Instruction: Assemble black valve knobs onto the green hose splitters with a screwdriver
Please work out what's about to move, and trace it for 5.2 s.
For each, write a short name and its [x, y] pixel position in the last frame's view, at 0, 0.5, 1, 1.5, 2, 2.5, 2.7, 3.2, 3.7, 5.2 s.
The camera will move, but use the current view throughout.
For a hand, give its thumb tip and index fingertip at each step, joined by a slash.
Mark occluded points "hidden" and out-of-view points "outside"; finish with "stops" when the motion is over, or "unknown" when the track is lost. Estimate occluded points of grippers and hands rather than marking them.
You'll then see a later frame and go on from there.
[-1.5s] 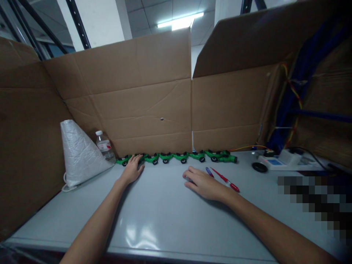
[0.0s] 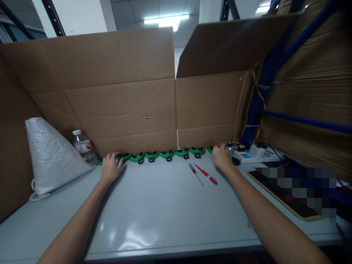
left hand: [122, 159]/[120, 154] [122, 159]/[120, 155] [126, 160]/[126, 157] [139, 166]/[140, 162] [142, 169]/[143, 160] [141, 169]/[140, 159] [139, 166]/[136, 156] [135, 165]/[132, 160] [141, 167]/[142, 159] [127, 164]/[127, 166]
right hand: [215, 152]/[215, 149] [215, 153]/[211, 148] [198, 155]/[196, 151] [185, 161]/[183, 159] [180, 167]/[176, 162] [182, 167]/[178, 160] [182, 166]/[179, 158] [181, 166]/[178, 156] [180, 165]/[175, 155] [195, 151]/[192, 150]

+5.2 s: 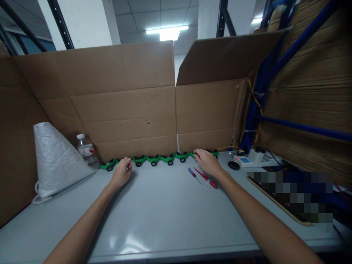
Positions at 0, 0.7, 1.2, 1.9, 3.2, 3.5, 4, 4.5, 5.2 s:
green Y-shaped hose splitter: [213, 154] [213, 154] [213, 154] hidden [186, 150] [161, 175] [162, 177] [159, 179] [158, 176]
left hand: [129, 168]/[129, 169] [126, 170]/[127, 169] [119, 166]/[123, 164] [124, 167]/[128, 168] [138, 167]/[140, 169] [158, 173]/[161, 186] [162, 179]/[161, 176] [160, 173]/[162, 176] [163, 178]/[161, 173]
right hand: [196, 155]/[193, 154] [191, 162]/[190, 164] [190, 166]/[189, 169] [204, 151]/[204, 154] [191, 151]/[191, 149] [163, 181]/[164, 178] [169, 177]/[168, 170] [166, 178]/[168, 176] [167, 179]/[169, 174]

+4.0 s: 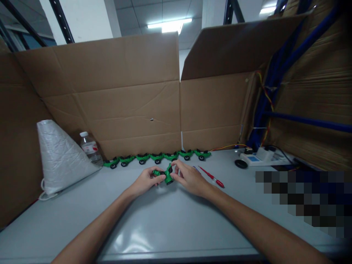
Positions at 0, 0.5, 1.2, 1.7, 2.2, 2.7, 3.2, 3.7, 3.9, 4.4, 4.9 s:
green Y-shaped hose splitter: [165, 175] [163, 177] [161, 174] [159, 173] [159, 175] [157, 173] [159, 174] [169, 187] [170, 191] [171, 196] [171, 196]
purple-handled screwdriver: [196, 170] [196, 170] [196, 170] [196, 170] [196, 170] [191, 165] [188, 162] [189, 169] [184, 169] [176, 172] [172, 172]
left hand: [165, 178]/[164, 175] [164, 172]/[166, 175] [167, 177]/[165, 171] [162, 171]/[162, 170] [158, 167]/[160, 172] [161, 167]/[159, 170] [165, 177]/[160, 173] [168, 182]/[168, 176] [172, 186]/[169, 184] [175, 190]/[176, 188] [175, 189]/[177, 187]
right hand: [173, 175]/[172, 168] [170, 176]/[172, 175] [171, 178]/[172, 173] [172, 177]/[170, 170] [171, 181]/[169, 178] [192, 165]/[194, 163] [181, 163]/[181, 161] [181, 159]/[183, 158] [179, 164]/[180, 161] [174, 167]/[176, 163] [173, 168]/[175, 165]

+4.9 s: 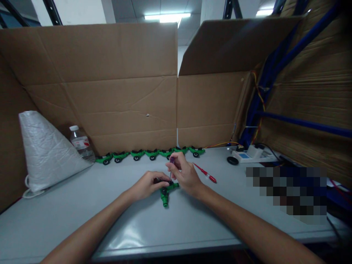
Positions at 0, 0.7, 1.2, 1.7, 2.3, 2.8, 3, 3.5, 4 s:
left hand: [170, 185]/[172, 183] [170, 186]/[172, 186] [171, 190]/[173, 189] [170, 185]/[165, 188] [171, 186]/[173, 188] stops
right hand: [169, 164]/[171, 162] [171, 157]/[167, 165] [171, 160]/[171, 170] [169, 161]/[170, 167] [170, 162]/[167, 165] [174, 156]/[170, 164] [174, 155]/[169, 165] [176, 153]/[169, 169] [172, 158]/[167, 168]

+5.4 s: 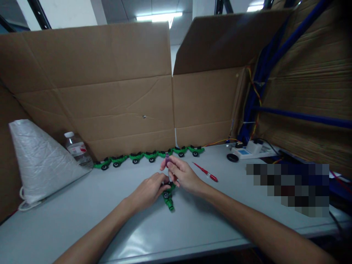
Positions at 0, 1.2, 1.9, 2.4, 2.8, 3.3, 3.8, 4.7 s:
green Y-shaped hose splitter: [168, 195] [168, 193] [168, 195] [167, 194] [168, 193] [168, 195] [172, 201] [176, 188]
left hand: [169, 187]/[168, 186] [168, 185]/[170, 184] [169, 187]/[171, 184] [168, 185]/[168, 184] [168, 186]/[166, 185] [169, 187]/[168, 186] [172, 196]/[172, 190] [173, 194]/[169, 190]
right hand: [167, 162]/[164, 167] [163, 168]/[165, 168] [162, 173]/[166, 167] [163, 170]/[165, 170] [165, 170]/[164, 162] [169, 172]/[162, 158] [169, 168]/[162, 161] [169, 167]/[161, 157]

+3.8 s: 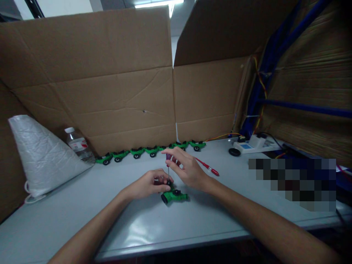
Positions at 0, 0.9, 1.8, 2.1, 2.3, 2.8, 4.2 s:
green Y-shaped hose splitter: [172, 194] [176, 182] [176, 183] [173, 184] [173, 184] [173, 197] [173, 197]
purple-handled screwdriver: [168, 165] [168, 161] [169, 162] [169, 160] [171, 157] [174, 150] [171, 165]
small black valve knob: hidden hidden hidden hidden [166, 173] [164, 169] [160, 168]
left hand: [173, 189]/[173, 184] [173, 188]/[169, 184] [174, 188]/[172, 181] [173, 186]/[171, 178] [170, 179]/[169, 175] [165, 169]/[169, 168] [162, 171]/[163, 168]
right hand: [169, 162]/[162, 155] [169, 161]/[161, 151] [163, 166]/[163, 159] [167, 160]/[167, 159] [171, 156]/[167, 152] [174, 154]/[171, 149] [169, 168]/[170, 174]

